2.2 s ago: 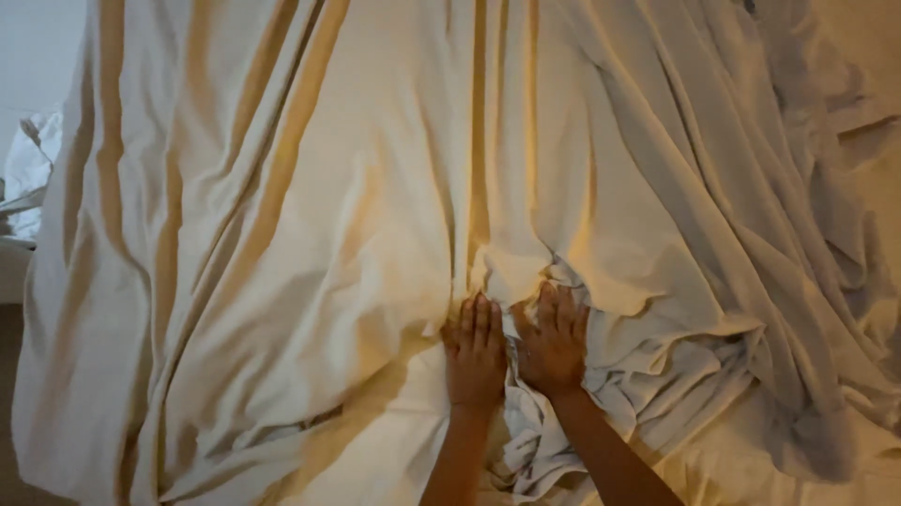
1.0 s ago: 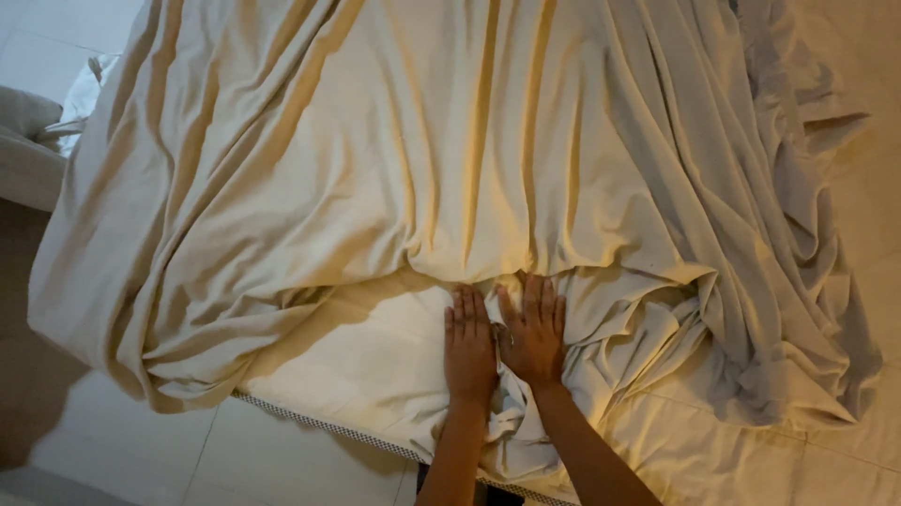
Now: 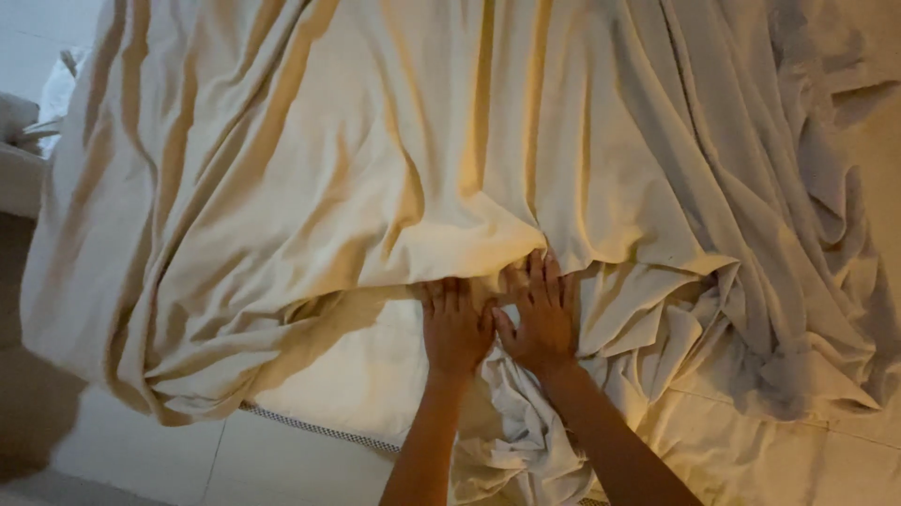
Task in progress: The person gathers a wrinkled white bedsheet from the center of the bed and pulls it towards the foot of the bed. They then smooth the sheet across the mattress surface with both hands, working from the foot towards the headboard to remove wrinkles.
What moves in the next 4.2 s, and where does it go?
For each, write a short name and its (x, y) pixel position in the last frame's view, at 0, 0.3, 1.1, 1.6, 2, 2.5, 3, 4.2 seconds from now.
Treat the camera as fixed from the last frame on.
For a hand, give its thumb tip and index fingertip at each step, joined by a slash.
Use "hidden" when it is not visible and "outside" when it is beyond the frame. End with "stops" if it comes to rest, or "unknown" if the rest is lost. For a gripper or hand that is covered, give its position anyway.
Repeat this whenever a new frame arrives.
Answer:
wrinkled white bedsheet: (458, 169) (452, 172) (464, 148) (470, 153) (456, 151) (473, 150) (466, 156) (446, 211)
left hand: (493, 301)/(460, 272) (493, 304)/(467, 277) (491, 318)/(467, 286) (504, 346)/(476, 312) (484, 307)/(446, 263) (492, 292)/(462, 253) (483, 317)/(462, 284) (508, 429)/(488, 388)
right hand: (496, 308)/(514, 261) (501, 310)/(512, 267) (502, 318)/(507, 282) (514, 350)/(521, 310) (496, 309)/(503, 261) (503, 294)/(502, 260) (509, 321)/(505, 285) (524, 424)/(526, 383)

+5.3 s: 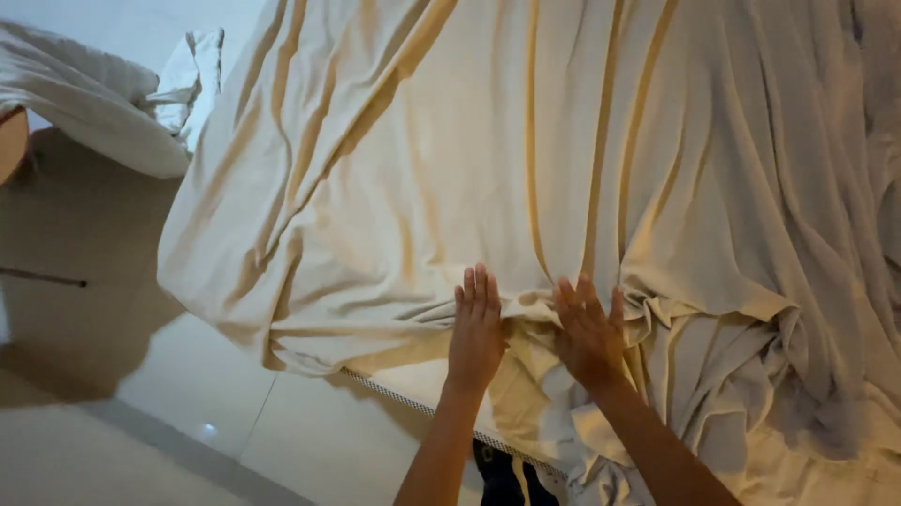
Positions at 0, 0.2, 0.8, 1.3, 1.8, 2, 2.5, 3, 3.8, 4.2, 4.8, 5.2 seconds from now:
wrinkled white bedsheet: (535, 183) (524, 179) (499, 169) (505, 165) (499, 164) (501, 164) (507, 181) (515, 205) (527, 202) (533, 195) (532, 182) (532, 176)
left hand: (502, 322)/(488, 276) (496, 300)/(479, 251) (481, 223)/(462, 176) (485, 192)/(469, 155) (485, 199)/(475, 165) (487, 202)/(478, 167) (501, 236)/(479, 188) (485, 321)/(457, 277) (494, 297)/(477, 269) (497, 302)/(481, 276) (495, 311)/(479, 281) (493, 324)/(478, 295)
right hand: (557, 322)/(556, 288) (560, 291)/(553, 259) (541, 219)/(536, 182) (542, 192)/(532, 162) (533, 193)/(531, 163) (536, 192)/(533, 163) (551, 202)/(547, 166) (503, 336)/(501, 279) (512, 321)/(518, 273) (521, 319)/(515, 277) (521, 331)/(515, 288) (526, 339)/(516, 297)

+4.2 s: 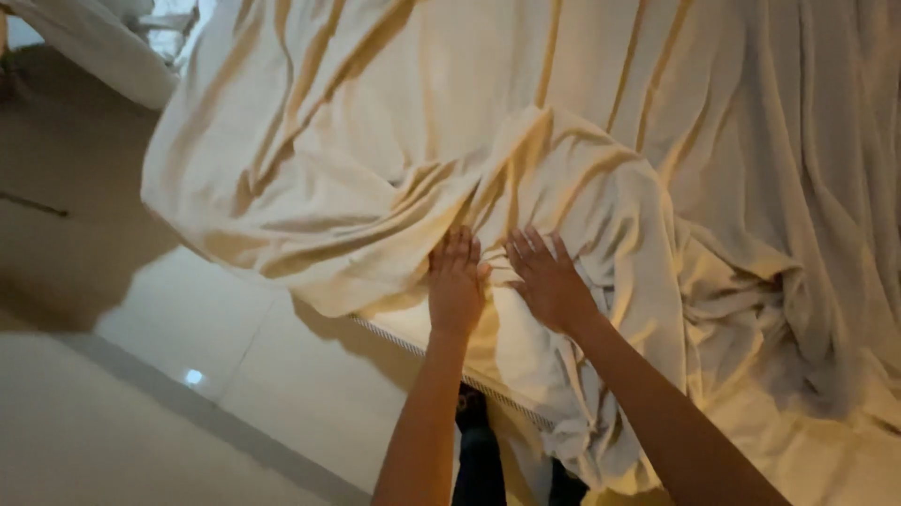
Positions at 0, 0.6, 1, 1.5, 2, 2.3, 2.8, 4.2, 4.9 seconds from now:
wrinkled white bedsheet: (535, 162) (535, 149) (535, 142) (525, 150) (518, 160) (527, 159) (532, 171) (568, 176) (540, 181)
left hand: (490, 267)/(476, 241) (487, 276)/(473, 246) (485, 289)/(471, 260) (484, 303)/(472, 278) (490, 331)/(479, 300) (484, 349)/(476, 317) (487, 381)/(475, 352) (594, 338)/(582, 307) (594, 391)/(587, 352)
right hand: (512, 285)/(510, 244) (511, 297)/(509, 255) (516, 306)/(509, 264) (519, 327)/(509, 280) (521, 358)/(513, 310) (519, 376)/(510, 328) (517, 408)/(508, 364) (638, 328)/(644, 295) (636, 383)/(646, 352)

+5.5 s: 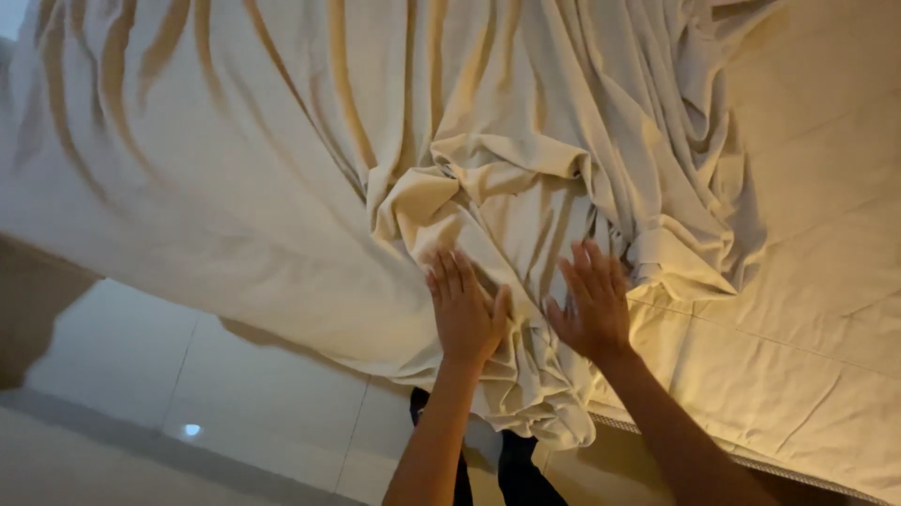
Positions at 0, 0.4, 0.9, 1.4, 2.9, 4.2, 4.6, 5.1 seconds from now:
wrinkled white bedsheet: (394, 162) (406, 141) (405, 151) (399, 156) (412, 146) (386, 152) (379, 132) (371, 124)
left hand: (506, 287)/(456, 249) (524, 283)/(470, 240) (514, 318)/(464, 281) (513, 324)/(462, 289) (501, 307)/(479, 275) (511, 344)/(495, 303) (563, 296)/(519, 244) (552, 302)/(535, 266)
right hand: (555, 298)/(568, 254) (544, 280)/(549, 234) (530, 324)/(530, 279) (530, 321)/(530, 277) (549, 295)/(546, 269) (550, 346)/(546, 316) (573, 274)/(586, 229) (595, 274)/(588, 239)

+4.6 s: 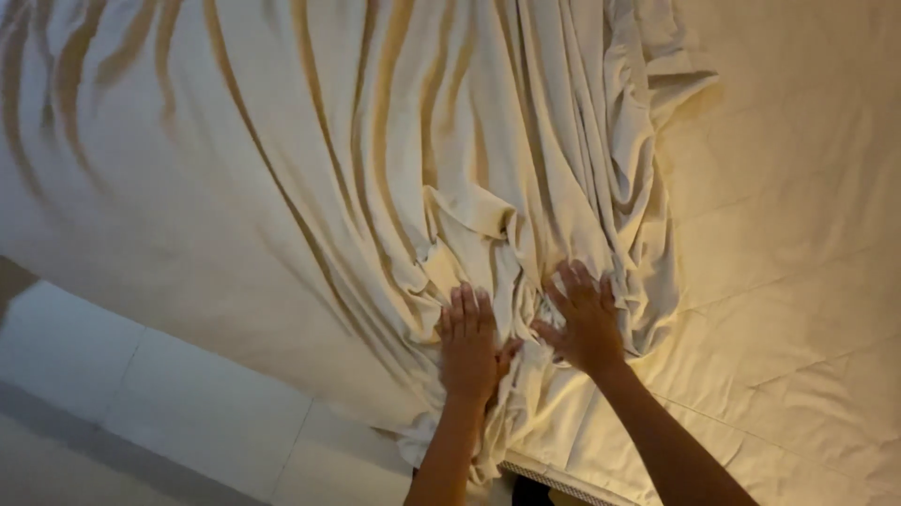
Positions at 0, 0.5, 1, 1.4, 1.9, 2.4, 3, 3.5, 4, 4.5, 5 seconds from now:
wrinkled white bedsheet: (345, 183) (338, 172) (304, 193) (286, 197) (297, 206) (346, 209) (351, 180) (345, 175) (365, 192) (414, 205) (406, 186)
left hand: (525, 342)/(483, 291) (518, 343)/(501, 308) (522, 377)/(506, 340) (527, 390)/(512, 351) (505, 395)/(490, 346) (554, 333)/(530, 293) (555, 338)/(534, 298) (548, 353)/(529, 311) (559, 350)/(538, 308) (632, 352)/(588, 309) (617, 360)/(599, 329)
right hand: (536, 319)/(548, 276) (559, 317)/(551, 285) (550, 350)/(543, 322) (555, 371)/(548, 335) (593, 354)/(598, 321) (571, 331)/(596, 303) (573, 344)/(599, 314) (570, 364)/(597, 333) (581, 378)/(597, 333) (625, 383)/(635, 346) (622, 408)/(625, 364)

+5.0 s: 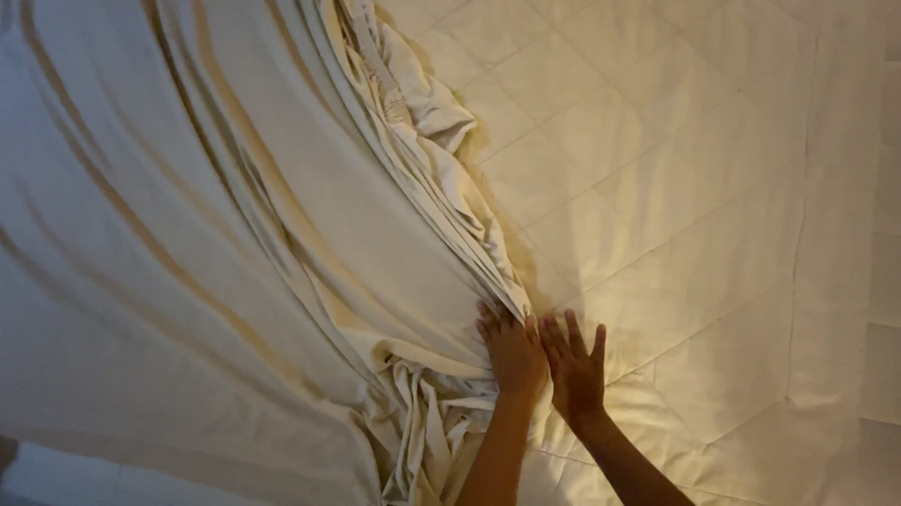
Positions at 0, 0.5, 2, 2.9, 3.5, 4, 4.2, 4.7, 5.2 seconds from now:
wrinkled white bedsheet: (253, 253) (227, 271) (168, 290) (149, 295) (139, 311) (150, 308) (145, 311) (104, 330) (1, 384)
left hand: (534, 320)/(509, 296) (541, 312)/(523, 287) (346, 382)/(308, 363) (378, 386)/(339, 366) (428, 401)/(387, 367) (455, 411)/(446, 374) (460, 415)/(444, 378) (433, 430)/(401, 386) (385, 471)/(327, 432)
right hand: (558, 359)/(543, 319) (552, 340)/(553, 307) (370, 381)/(361, 344) (387, 369)/(371, 344) (433, 352)/(404, 327) (461, 361)/(432, 334) (458, 362)/(429, 338) (446, 372)/(435, 338) (438, 416)/(412, 382)

